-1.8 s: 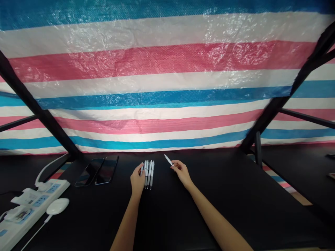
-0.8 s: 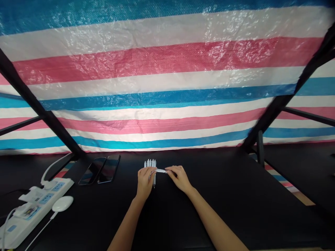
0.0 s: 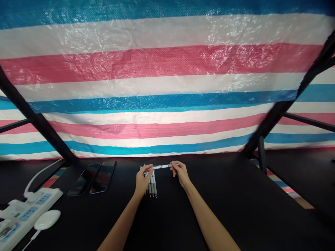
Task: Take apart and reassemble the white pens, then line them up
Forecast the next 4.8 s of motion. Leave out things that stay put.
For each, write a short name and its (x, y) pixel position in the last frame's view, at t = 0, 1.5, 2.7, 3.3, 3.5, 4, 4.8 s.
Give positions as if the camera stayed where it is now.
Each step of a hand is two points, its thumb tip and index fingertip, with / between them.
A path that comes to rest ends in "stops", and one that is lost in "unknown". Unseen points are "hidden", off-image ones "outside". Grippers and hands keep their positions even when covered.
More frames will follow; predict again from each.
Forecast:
white pen with grey grip: (163, 167) (160, 169) (160, 173) (162, 174) stops
left hand: (152, 168)/(152, 166) (147, 168)/(150, 173) (150, 171)/(152, 176) (152, 175)/(153, 177) (150, 174)/(152, 180) (150, 174)/(152, 176) (150, 174)/(152, 176)
right hand: (172, 161)/(170, 165) (170, 163)/(168, 161) (166, 168)/(165, 170) (169, 171)/(168, 171) (170, 171)/(168, 171) stops

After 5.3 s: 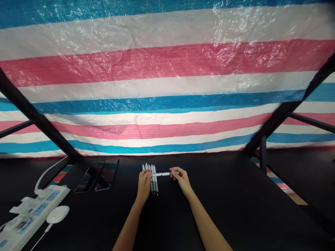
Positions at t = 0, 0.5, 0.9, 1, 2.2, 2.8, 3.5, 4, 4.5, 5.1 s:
right hand: (171, 170)/(169, 170) (178, 168)/(176, 168) (178, 168)/(176, 168) (178, 168)/(176, 168) (172, 172)/(171, 170) (171, 170)/(170, 174) (173, 168)/(172, 174) (175, 168)/(175, 172) (175, 169)/(174, 167) (174, 168)/(172, 170)

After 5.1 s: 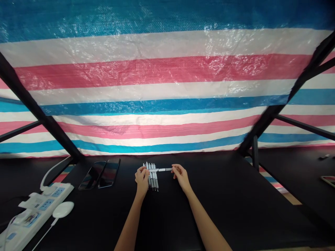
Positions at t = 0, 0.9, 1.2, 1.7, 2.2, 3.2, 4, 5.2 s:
white pen with grey grip: (162, 169) (162, 170) (162, 171) (161, 176) (157, 183) (150, 183) stops
left hand: (146, 170)/(150, 173) (146, 170)/(149, 174) (146, 170)/(150, 174) (150, 171)/(152, 173) (157, 173)/(154, 166) (148, 169)/(144, 160) (147, 170)/(145, 160) (147, 168)/(147, 162)
right hand: (173, 166)/(171, 168) (171, 167)/(171, 174) (170, 168)/(173, 178) (164, 175)/(163, 176) (157, 184)/(155, 185) (178, 164)/(174, 168) (178, 164)/(174, 168) unknown

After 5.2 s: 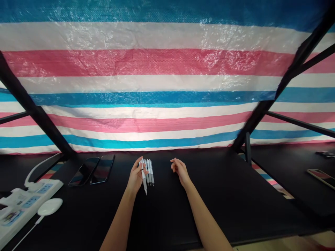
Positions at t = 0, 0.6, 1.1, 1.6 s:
white pen with grey grip: (144, 178) (132, 174) (139, 170) (139, 171)
left hand: (143, 162)/(143, 157) (132, 161)/(127, 157) (141, 172)/(141, 163) (138, 172)/(140, 168)

